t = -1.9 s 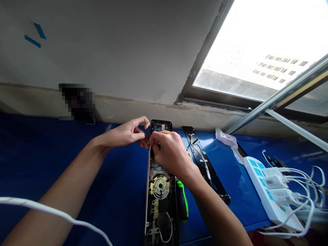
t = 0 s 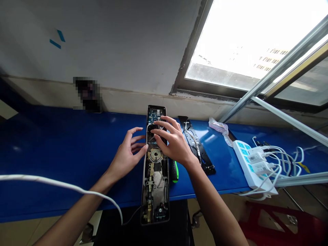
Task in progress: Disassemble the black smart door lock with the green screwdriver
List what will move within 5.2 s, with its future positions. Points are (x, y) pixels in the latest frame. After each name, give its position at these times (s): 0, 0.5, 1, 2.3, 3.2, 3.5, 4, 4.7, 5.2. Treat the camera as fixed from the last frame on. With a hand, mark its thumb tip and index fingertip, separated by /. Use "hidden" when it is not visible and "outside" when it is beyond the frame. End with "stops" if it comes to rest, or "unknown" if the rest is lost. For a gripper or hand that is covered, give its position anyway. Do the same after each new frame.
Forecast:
left hand: (149, 146)/(142, 130) (148, 174)/(143, 148) (150, 177)/(144, 157) (151, 138)/(152, 131) (154, 132)/(151, 129) (155, 133)/(155, 130) (148, 131)/(142, 126) (150, 130)/(148, 116) (152, 131)/(155, 117)
right hand: (158, 136)/(151, 133) (156, 164)/(147, 162) (159, 196)/(160, 195) (165, 133)/(161, 132) (162, 124)/(162, 125) (165, 122)/(166, 124) (159, 126)/(153, 119) (153, 124)/(152, 125) (152, 122)/(148, 123)

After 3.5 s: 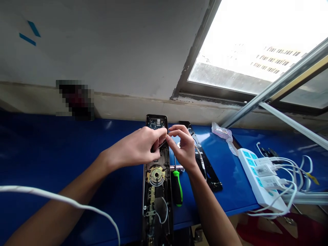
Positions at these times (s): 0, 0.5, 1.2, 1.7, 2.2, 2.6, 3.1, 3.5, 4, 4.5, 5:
left hand: (156, 151)/(156, 148) (148, 151)/(141, 144) (150, 147)/(147, 126) (152, 149)/(155, 128) (154, 145)/(156, 126) (155, 146)/(157, 125) (154, 145)/(156, 124) (154, 146)/(155, 124) (155, 139)/(152, 130) (153, 132)/(149, 128) (151, 136)/(150, 129)
right hand: (167, 136)/(168, 139) (161, 141)/(153, 134) (153, 138)/(152, 139) (152, 136)/(148, 137) (153, 138)/(148, 137) (151, 137)/(148, 135) (152, 129)/(150, 132) stops

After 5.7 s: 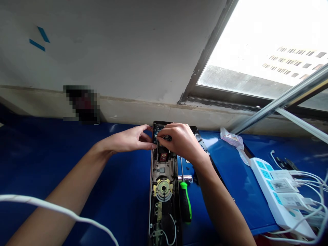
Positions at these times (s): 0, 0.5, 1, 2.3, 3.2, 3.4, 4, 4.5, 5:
left hand: (158, 148)/(157, 134) (158, 149)/(157, 135) (156, 148)/(156, 133) (163, 160)/(155, 150) (163, 159)/(157, 151) (162, 159)/(157, 151) (162, 159)/(156, 151) (161, 158)/(157, 151) (163, 163)/(159, 149)
right hand: (160, 136)/(158, 140) (160, 137)/(158, 140) (165, 139)/(167, 136) (168, 150)/(160, 144) (171, 150)/(165, 146) (170, 151)/(167, 147) (170, 151)/(167, 148) (171, 150)/(168, 150) (171, 158)/(168, 160)

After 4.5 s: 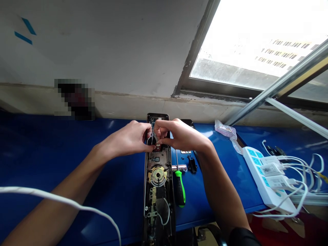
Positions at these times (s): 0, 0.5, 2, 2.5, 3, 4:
small black plastic bracket: (192, 164) (192, 164) (192, 164) (193, 160) (185, 148) (158, 149)
left hand: (154, 147)/(151, 142) (157, 152)/(153, 140) (162, 152)/(161, 150) (195, 168)/(193, 167) (159, 149)/(163, 144) (149, 152)/(152, 142)
right hand: (164, 140)/(160, 139) (164, 147)/(161, 149) (189, 146)/(184, 140) (192, 164)/(194, 159) (187, 154)/(188, 143) (156, 152)/(158, 137)

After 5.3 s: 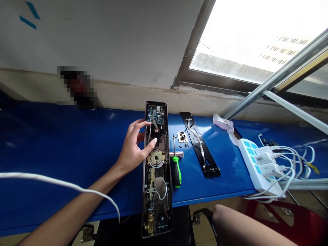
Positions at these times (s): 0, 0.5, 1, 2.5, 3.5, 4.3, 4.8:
left hand: (156, 140)/(152, 126) (156, 141)/(151, 124) (157, 140)/(152, 120) (169, 121)/(171, 123) (162, 109)/(165, 107) (163, 116)/(166, 113) (162, 116)/(164, 116)

